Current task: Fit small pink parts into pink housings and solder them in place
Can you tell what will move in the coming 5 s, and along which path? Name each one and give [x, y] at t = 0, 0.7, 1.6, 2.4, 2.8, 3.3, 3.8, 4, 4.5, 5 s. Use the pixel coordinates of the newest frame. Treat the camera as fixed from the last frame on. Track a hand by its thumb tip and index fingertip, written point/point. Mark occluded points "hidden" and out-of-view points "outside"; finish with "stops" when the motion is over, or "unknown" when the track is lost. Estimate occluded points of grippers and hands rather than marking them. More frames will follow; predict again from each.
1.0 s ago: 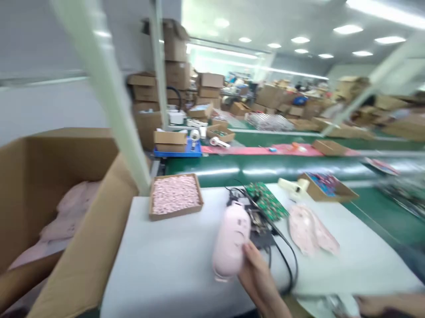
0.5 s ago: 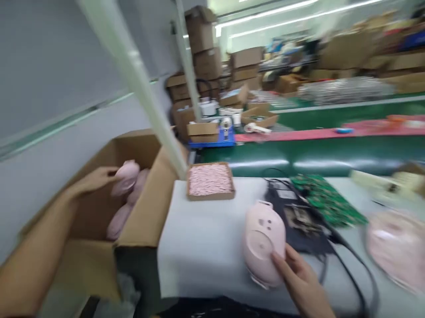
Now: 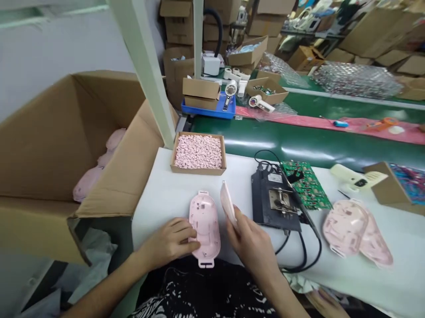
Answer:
pink plastic housing: [228, 205] [232, 214] stops
pink plastic housing: [204, 229] [200, 210] [200, 210] [200, 210] [200, 210] [200, 210] [202, 211] stops
small pink plastic part: hidden hidden hidden hidden [218, 192] [207, 193] hidden hidden hidden hidden
left hand: [194, 244]/[199, 244] [191, 188]/[199, 187] [187, 184]/[187, 186] [200, 191]/[199, 194] [216, 198]/[216, 199] [206, 196]/[208, 193] [198, 190]/[199, 190] stops
right hand: [232, 222]/[233, 207] [221, 179]/[219, 179] [227, 179]/[225, 181] [230, 194]/[230, 198] [223, 192]/[224, 194] [208, 189]/[205, 188] [214, 196]/[211, 195] [208, 197]/[208, 195] [228, 189]/[228, 194] [228, 194]/[230, 201]

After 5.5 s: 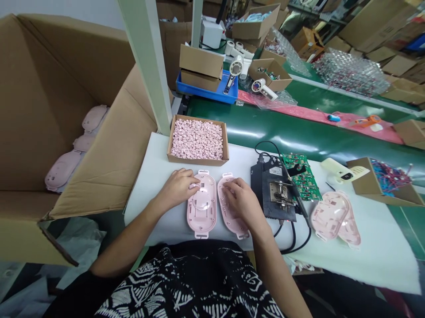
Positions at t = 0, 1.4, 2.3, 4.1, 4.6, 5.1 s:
pink plastic housing: [232, 208] [232, 208] [232, 208] [236, 189] [232, 235] [233, 233]
left hand: [198, 187]/[200, 184] [200, 185]/[202, 180] [200, 181]/[201, 168] unknown
right hand: [227, 189]/[223, 187] [227, 189]/[224, 186] [232, 185]/[232, 173] [224, 196]/[233, 171] [235, 210]/[231, 193] [234, 205]/[231, 190]

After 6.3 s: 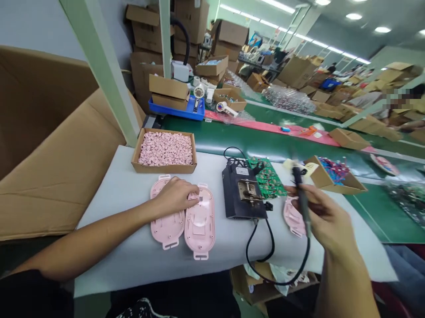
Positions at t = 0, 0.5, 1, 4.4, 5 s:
pink plastic housing: [200, 222] [202, 228] [202, 230] [187, 218] [187, 218]
black soldering iron: [301, 196] [257, 235] [246, 226] [205, 199] [202, 201]
left hand: [198, 200]/[198, 197] [199, 205]/[198, 204] [200, 206]/[198, 206] [166, 196]/[168, 194] [165, 197]/[167, 196]
right hand: [289, 202]/[292, 188] [245, 230]/[242, 222] [231, 213]/[232, 219] [194, 190]/[196, 198] [189, 192]/[193, 202]

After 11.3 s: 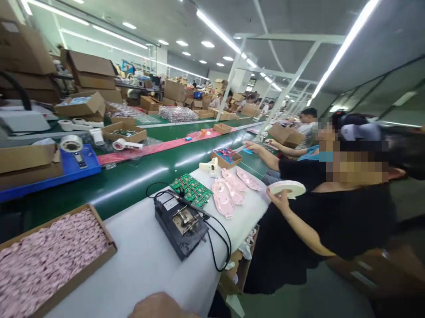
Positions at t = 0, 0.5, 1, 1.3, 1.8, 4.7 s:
pink plastic housing: hidden outside [167, 313] outside [143, 310] outside

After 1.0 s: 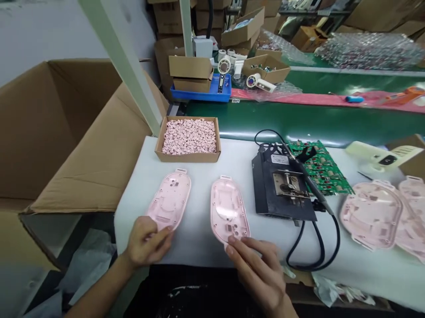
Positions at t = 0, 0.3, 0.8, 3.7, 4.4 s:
pink plastic housing: [169, 203] [164, 201] [164, 202] hidden [182, 212]
pink plastic housing: [228, 212] [215, 202] [214, 195] [215, 204] [216, 207]
left hand: [165, 229]/[168, 228] [159, 230]/[164, 228] [160, 234]/[165, 218] unknown
right hand: [237, 255]/[228, 249] [200, 241]/[195, 222] [211, 209]/[218, 199] [226, 205]/[213, 199] [229, 207]/[226, 205]

